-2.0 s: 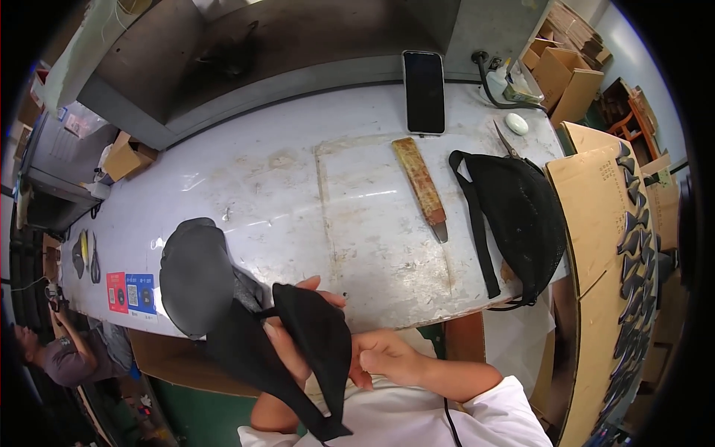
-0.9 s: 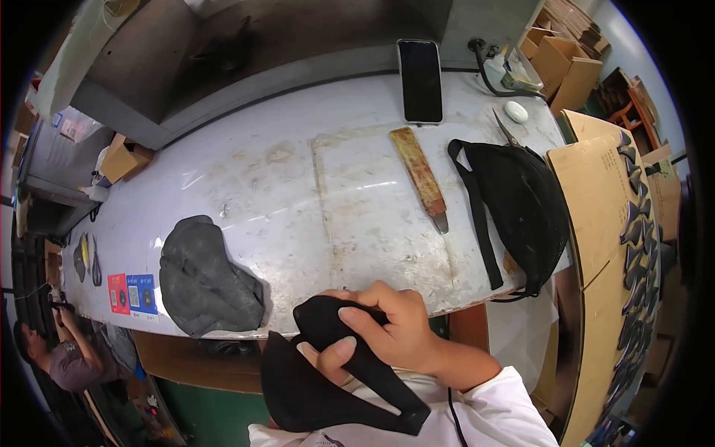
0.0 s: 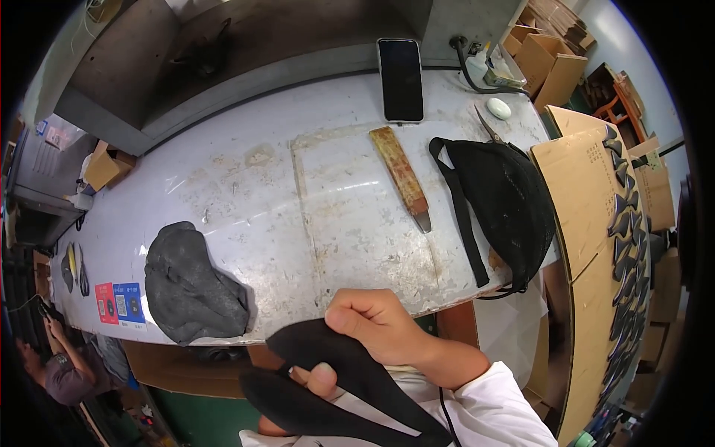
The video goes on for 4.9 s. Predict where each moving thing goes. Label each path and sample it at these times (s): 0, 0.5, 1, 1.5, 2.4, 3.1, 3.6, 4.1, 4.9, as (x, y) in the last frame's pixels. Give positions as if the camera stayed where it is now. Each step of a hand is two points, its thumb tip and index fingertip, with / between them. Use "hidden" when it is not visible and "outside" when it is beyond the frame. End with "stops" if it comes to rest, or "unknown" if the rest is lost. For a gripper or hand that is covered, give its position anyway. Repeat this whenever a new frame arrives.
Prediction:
black bicycle saddle cover: (335, 382) (328, 359) (329, 301) (244, 314) (327, 364) (356, 370) (357, 358) (364, 362) (300, 231)
left hand: (332, 360)/(325, 320) (302, 333)/(309, 309) (337, 377)/(353, 330) (303, 337)/(264, 295) (296, 322)/(312, 306) (329, 328)/(333, 336) (330, 307)/(337, 307) (345, 317)/(349, 315) (237, 167)/(233, 171)
right hand: (329, 315)/(329, 331) (361, 346)/(362, 368) (365, 331)/(372, 335) (346, 341)/(351, 322) (376, 301)/(372, 262) (348, 316)/(343, 286) (355, 306)/(364, 322) (363, 315)/(375, 329) (416, 267)/(407, 270)

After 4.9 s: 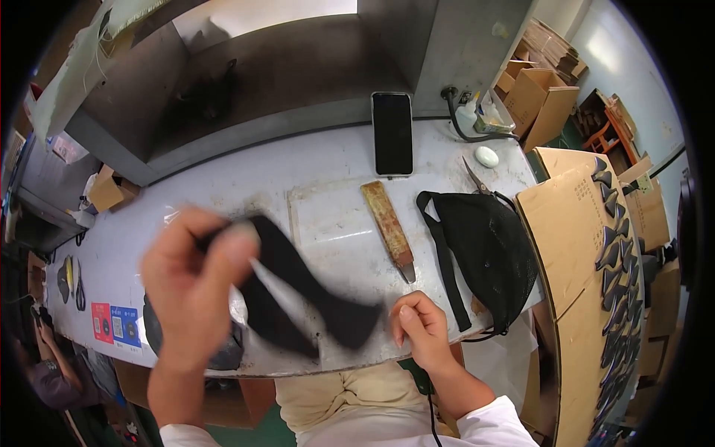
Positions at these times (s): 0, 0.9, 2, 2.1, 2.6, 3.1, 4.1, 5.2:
black bicycle saddle cover: (293, 285) (279, 70) stops
black bicycle saddle cover: (208, 94) (197, 116) (340, 404) (338, 397) (342, 406) (356, 410) (338, 401) (335, 394)
left hand: (239, 231)/(235, 232) (201, 164)/(197, 151) (345, 396)/(341, 387) (340, 390)/(336, 382) (321, 384)/(319, 371) (319, 371)/(323, 360) (297, 357)/(295, 349) (299, 380)/(311, 374)
right hand: (400, 314)/(392, 316) (385, 325)/(385, 327) (334, 367)/(347, 380) (329, 358)/(338, 372) (327, 364)/(339, 378) (337, 367)/(344, 379) (347, 416)/(358, 414) (334, 393)/(335, 380)

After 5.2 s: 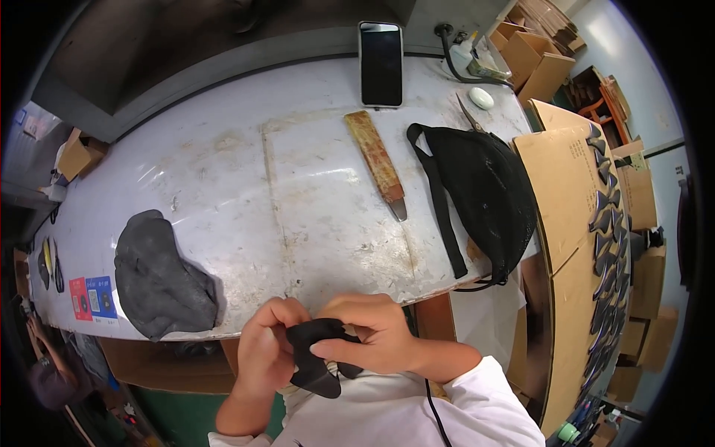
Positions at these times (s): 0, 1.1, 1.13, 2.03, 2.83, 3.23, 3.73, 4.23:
black bicycle saddle cover: (322, 353) (321, 367) (320, 366) (288, 329) (305, 280) (294, 278) (277, 324) (267, 369)
left hand: (279, 337)/(293, 329) (303, 334)/(314, 343) (309, 338)/(317, 346) (255, 307)/(277, 304) (321, 339)/(316, 364) (330, 347)/(325, 353) (316, 343)/(309, 304) (307, 369)/(306, 342)
right hand: (320, 351)/(321, 336) (333, 316)/(321, 313) (334, 318)/(322, 313) (325, 340)/(292, 304) (327, 306)/(306, 267) (321, 304)/(303, 264) (331, 328)/(334, 259) (324, 332)/(337, 333)

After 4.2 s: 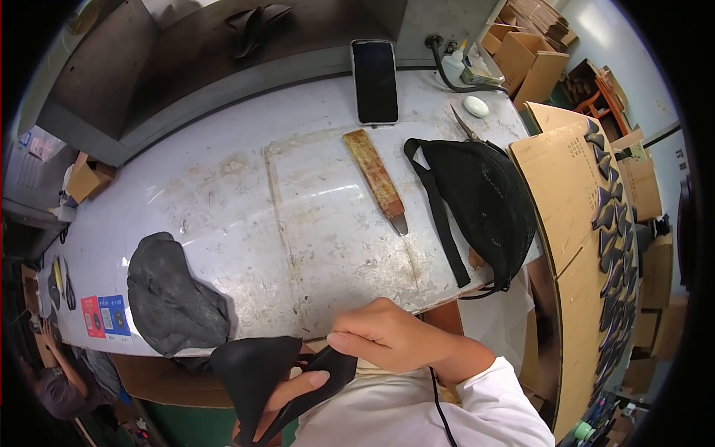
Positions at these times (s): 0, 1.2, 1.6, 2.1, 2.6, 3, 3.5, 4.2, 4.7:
black bicycle saddle cover: (279, 380) (285, 387) (282, 366) (283, 358) (297, 356) (330, 353) (308, 321) (357, 320) (377, 309)
left hand: (318, 379)/(317, 354) (317, 368)/(317, 345) (302, 345)/(316, 332) (289, 325)/(307, 320) (286, 323)/(306, 322) (235, 332)/(272, 326) (272, 332)/(273, 329) (307, 337)/(298, 352) (309, 335)/(301, 338)
right hand: (334, 344)/(346, 344) (329, 336)/(342, 350) (337, 330)/(349, 344) (333, 337)/(348, 346) (343, 313)/(338, 344) (379, 315)/(382, 334) (345, 364)/(335, 325) (337, 364)/(328, 313) (341, 356)/(328, 318)

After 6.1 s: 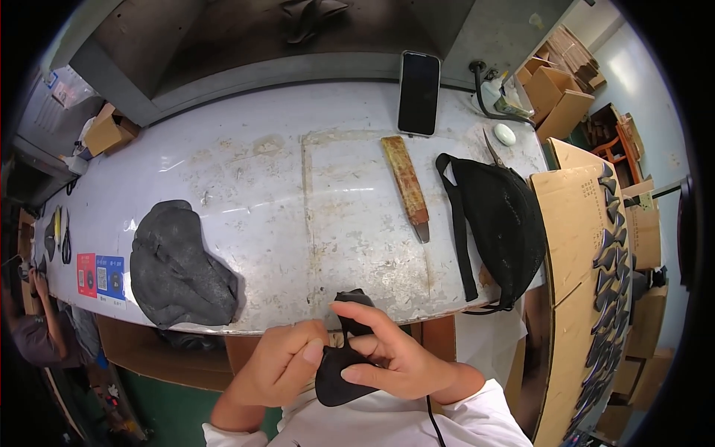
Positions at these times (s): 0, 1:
black bicycle saddle cover: (346, 355) (354, 338)
left hand: (319, 343)/(318, 356) (311, 323)/(317, 343)
right hand: (350, 373)/(335, 308) (355, 351)/(355, 275)

